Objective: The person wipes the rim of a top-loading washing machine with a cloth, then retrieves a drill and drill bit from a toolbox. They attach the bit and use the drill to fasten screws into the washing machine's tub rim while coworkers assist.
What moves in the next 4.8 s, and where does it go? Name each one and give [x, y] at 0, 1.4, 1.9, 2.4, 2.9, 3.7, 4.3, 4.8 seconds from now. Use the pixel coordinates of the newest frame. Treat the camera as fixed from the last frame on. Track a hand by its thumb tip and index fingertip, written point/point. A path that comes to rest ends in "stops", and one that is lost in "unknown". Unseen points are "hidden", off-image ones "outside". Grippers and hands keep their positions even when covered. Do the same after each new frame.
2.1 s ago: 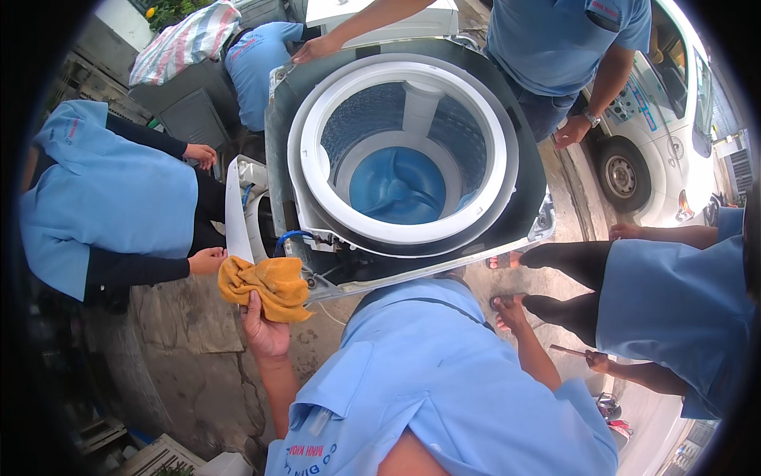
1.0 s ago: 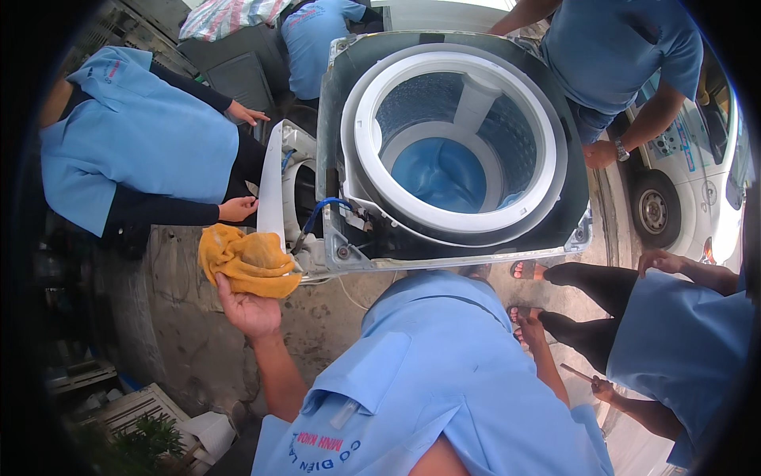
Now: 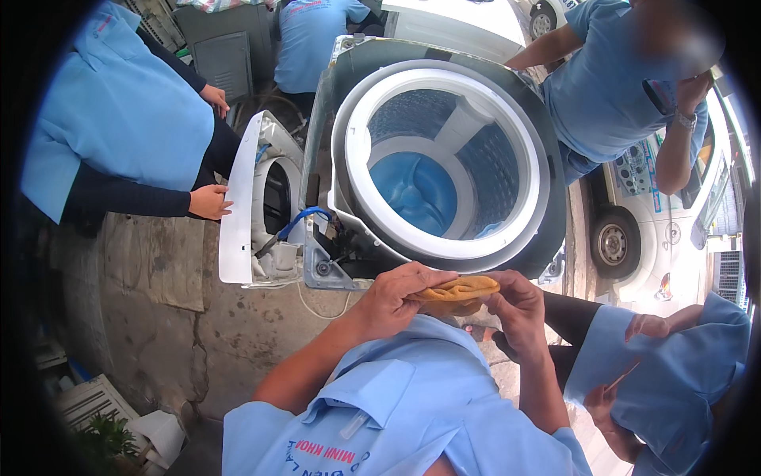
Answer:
yellow cloth: [455, 293] [352, 292] [365, 262] [367, 287] [376, 290] stops
left hand: [422, 301]/[453, 275] [323, 301]/[320, 267] [354, 314]/[337, 292] [370, 328]/[344, 315] [368, 295]/[371, 263] [371, 291]/[373, 265] [361, 352]/[345, 338] [382, 397]/[371, 389]
right hand: [482, 296]/[480, 280] [503, 265]/[513, 254] [542, 308]/[543, 303] [538, 306]/[539, 301] [530, 309]/[532, 304] [517, 303]/[516, 298] [500, 342]/[499, 346] [506, 319]/[504, 322]

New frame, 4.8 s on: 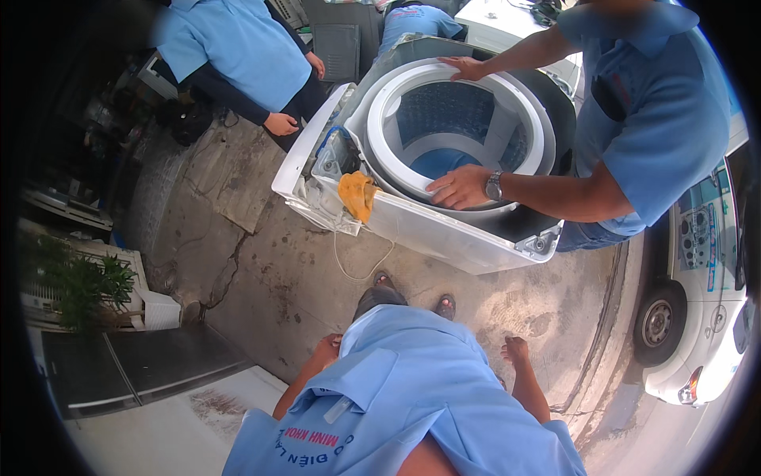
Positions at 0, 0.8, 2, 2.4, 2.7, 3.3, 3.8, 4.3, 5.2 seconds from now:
left hand: [345, 346]/[341, 336] [306, 384]/[307, 385] [181, 229]/[184, 232] [156, 163]/[157, 165] [160, 131]/[163, 130] [162, 126]/[164, 128] [175, 129]/[178, 130] [190, 119]/[188, 121] [179, 119]/[180, 125]
right hand: [506, 338]/[504, 342] [420, 290]/[424, 293] [211, 173]/[217, 173] [222, 169]/[225, 174] [225, 182]/[230, 185] [197, 102]/[202, 102] [190, 130]/[198, 124] [185, 115]/[188, 109] [195, 125]/[201, 124]

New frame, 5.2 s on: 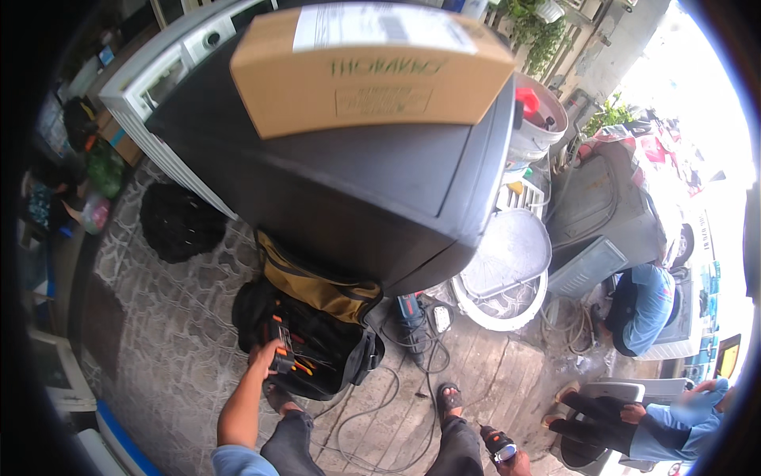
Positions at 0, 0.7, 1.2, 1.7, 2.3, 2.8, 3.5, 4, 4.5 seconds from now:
black and orange cordless drill: [498, 445] [586, 439] [579, 475] hidden hidden [606, 287] [598, 303] [603, 305] [655, 192]
black HUKAN tool case: [279, 343] [380, 123] [309, 56] [324, 87] [324, 92] [304, 98] [343, 52] [300, 114] [373, 66]
brown cardboard box: [373, 69] [363, 47] [313, 14] [288, 10] stops
left hand: [282, 345]/[275, 346] [423, 184]/[322, 136] [327, 70]/[279, 62] [315, 98]/[307, 53] [262, 90]/[277, 124] [342, 74]/[355, 109] [386, 43]/outside [321, 67]/[286, 67] [495, 90]/[469, 110]
right hand: [496, 464]/[502, 453] [549, 442]/[555, 435] outside/[551, 474] outside [547, 368]/[551, 361] [576, 313]/[578, 306] [563, 330]/[564, 322] [570, 330]/[570, 322] [592, 259]/[586, 212]

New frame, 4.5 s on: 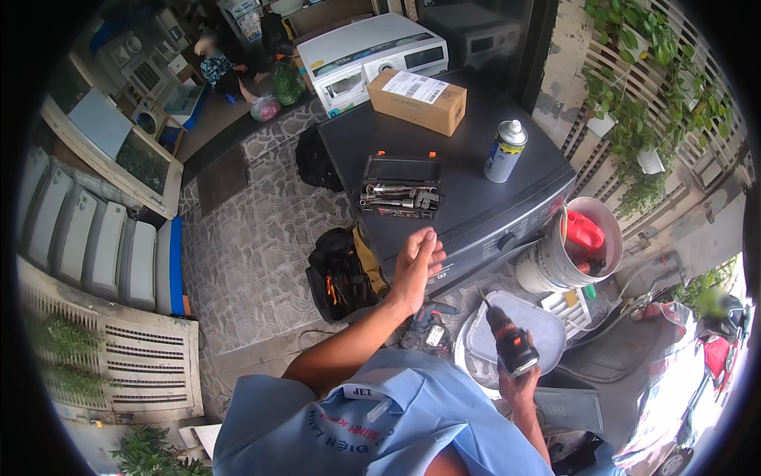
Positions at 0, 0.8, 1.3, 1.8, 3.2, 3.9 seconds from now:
black and orange cordless drill: [512, 344] [416, 333] [416, 332] [476, 303] [467, 180] [466, 180]
yellow screwdriver bit: [484, 299] [431, 277] [381, 255] [347, 253] [396, 185] [403, 172]
left hand: [424, 227]/[439, 226] [407, 246]/[415, 246] [404, 249]/[410, 258] [361, 259]/[361, 248] [381, 191]/[390, 181] [378, 203]/[377, 193]
right hand: [497, 364]/[524, 336] [445, 347]/[397, 317] [443, 332]/[394, 333] [491, 316]/[484, 273] [478, 199]/[465, 151] [477, 199]/[466, 150]

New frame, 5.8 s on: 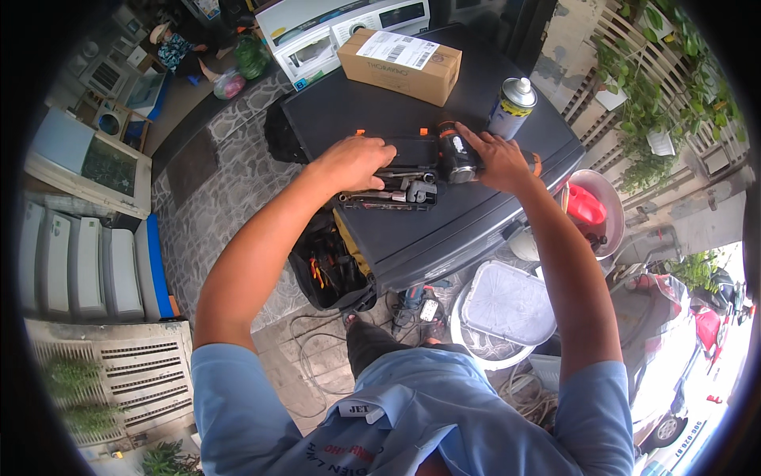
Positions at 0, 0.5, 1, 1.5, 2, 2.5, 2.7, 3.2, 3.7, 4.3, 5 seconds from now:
black and orange cordless drill: [459, 155] [463, 150] [500, 149] hidden hidden hidden hidden hidden hidden hidden hidden
left hand: [378, 184]/[381, 162] [349, 207]/[336, 182] [320, 337]/[317, 333] [318, 336]/[321, 340] [334, 303]/[334, 307] [296, 317]/[292, 319] [302, 325]/[302, 326] [337, 349]/[339, 352] [338, 342]/[340, 344] [349, 268]/[339, 261] [339, 270]/[333, 264]
right hand: [474, 179]/[460, 123] [487, 170]/[465, 119] [370, 314]/[381, 303] [350, 324]/[352, 311] [375, 273]/[387, 281] [368, 283]/[390, 293] [369, 264]/[371, 263] [363, 223]/[360, 217] [371, 315]/[374, 316] [360, 279]/[370, 265] [350, 263]/[371, 249]

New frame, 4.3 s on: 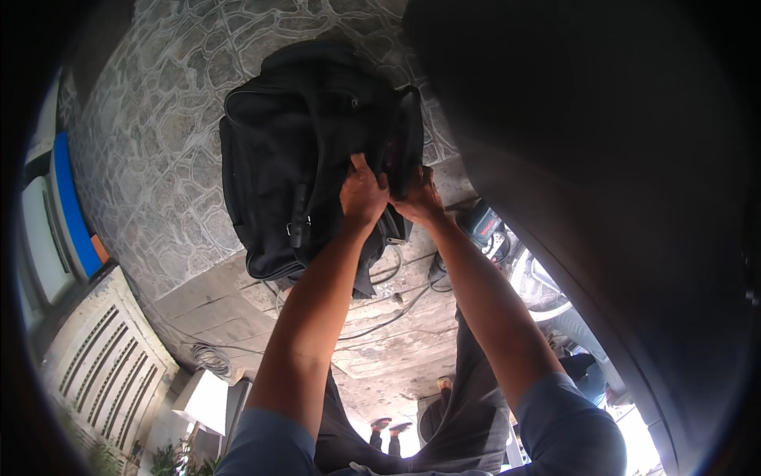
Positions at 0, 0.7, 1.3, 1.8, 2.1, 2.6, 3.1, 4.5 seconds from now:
black tool bag: [319, 167] [316, 171] [322, 166] [327, 161] [328, 162] [284, 176] [284, 176] [337, 185]
bundle of pink plastic bag and wires: hidden [391, 147] [433, 198] [434, 231] [434, 189] [338, 142] [290, 160] [292, 179]
left hand: [381, 172]/[358, 153] [358, 176]/[344, 161] [366, 173]/[349, 163] [419, 175]/[414, 157] [411, 168]/[431, 168] [397, 186]/[359, 140] [314, 173]/[284, 153] [369, 196]/[364, 175]
right hand: [396, 191]/[415, 163] [378, 155]/[421, 132] [427, 198]/[441, 182] [424, 228]/[430, 211] [422, 193]/[432, 168] [323, 125]/[322, 109] [297, 168]/[325, 131] [413, 197]/[418, 200]

